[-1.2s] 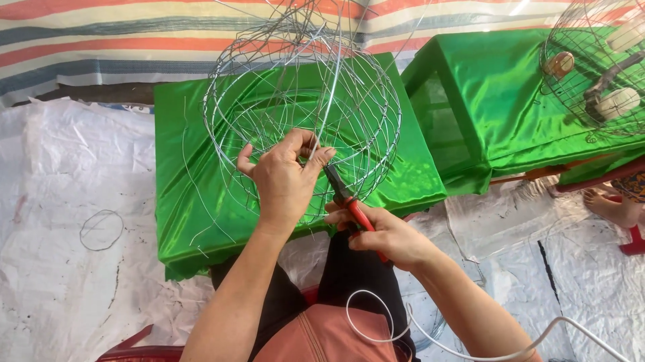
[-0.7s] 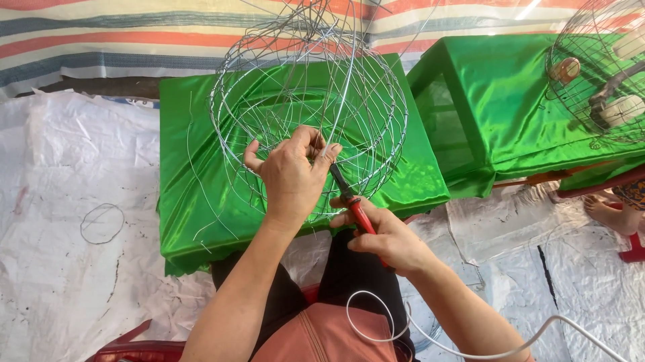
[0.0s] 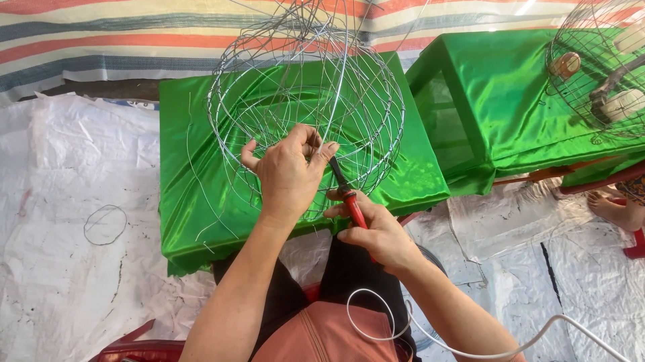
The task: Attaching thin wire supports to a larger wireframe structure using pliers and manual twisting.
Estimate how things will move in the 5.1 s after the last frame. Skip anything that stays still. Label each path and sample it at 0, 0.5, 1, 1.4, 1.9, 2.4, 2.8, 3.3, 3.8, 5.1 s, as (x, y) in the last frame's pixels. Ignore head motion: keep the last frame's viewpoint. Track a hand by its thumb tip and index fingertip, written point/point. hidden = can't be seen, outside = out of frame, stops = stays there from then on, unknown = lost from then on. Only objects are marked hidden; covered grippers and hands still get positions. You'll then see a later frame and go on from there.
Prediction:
round wireframe cage: (306, 105) (306, 106) (308, 110) (311, 111) (313, 115) (313, 115) (314, 118) (311, 120) (312, 114) (304, 85)
red-handled pliers: (349, 195) (342, 198) (352, 206) (410, 195) (397, 165) (398, 173) stops
left hand: (337, 142)/(319, 148) (329, 141)/(315, 147) (324, 142)/(319, 140) (285, 144)/(282, 120) (294, 239)/(291, 229) (305, 230)/(295, 218) (323, 217)/(305, 197) (306, 211)/(293, 195) (334, 207)/(299, 187) (290, 170)/(285, 165)
right hand: (337, 240)/(325, 217) (334, 236)/(324, 224) (347, 247)/(331, 207) (390, 218)/(388, 201) (393, 181)/(403, 176) (336, 238)/(335, 232) (325, 219)/(328, 205) (328, 233)/(328, 216) (330, 210)/(318, 194) (335, 185)/(319, 191)

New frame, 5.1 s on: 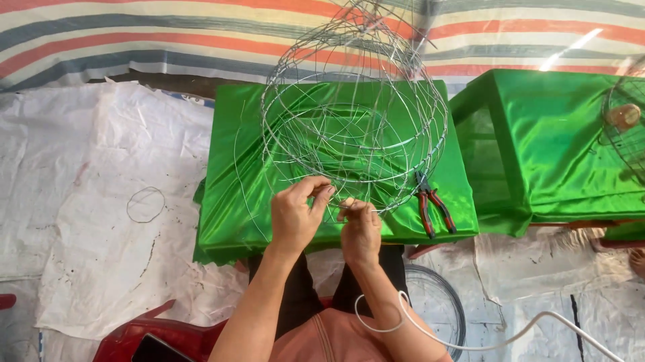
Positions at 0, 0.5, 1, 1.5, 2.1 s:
round wireframe cage: (355, 109) (359, 117) (362, 141) (364, 139) (362, 129)
left hand: (333, 188)/(330, 183) (332, 250)/(336, 231) (321, 257)/(338, 231) (318, 266)/(337, 245) (345, 276)/(351, 254)
right hand: (370, 206)/(354, 209) (380, 205)/(366, 204) (349, 257)/(349, 251) (357, 244)/(349, 254) (353, 241)/(351, 252)

